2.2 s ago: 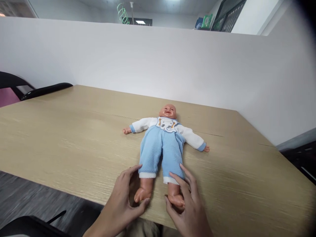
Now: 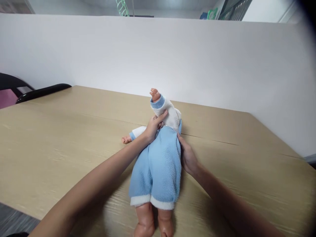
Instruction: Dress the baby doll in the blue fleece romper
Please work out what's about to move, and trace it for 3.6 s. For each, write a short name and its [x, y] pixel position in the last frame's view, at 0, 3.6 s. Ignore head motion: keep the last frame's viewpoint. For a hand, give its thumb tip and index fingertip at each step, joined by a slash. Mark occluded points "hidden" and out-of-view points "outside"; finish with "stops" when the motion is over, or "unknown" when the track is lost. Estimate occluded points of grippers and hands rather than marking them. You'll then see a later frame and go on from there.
left hand: [169, 110]/[166, 118] [166, 106]/[167, 107]
right hand: [176, 133]/[167, 133] [191, 162]/[201, 172]

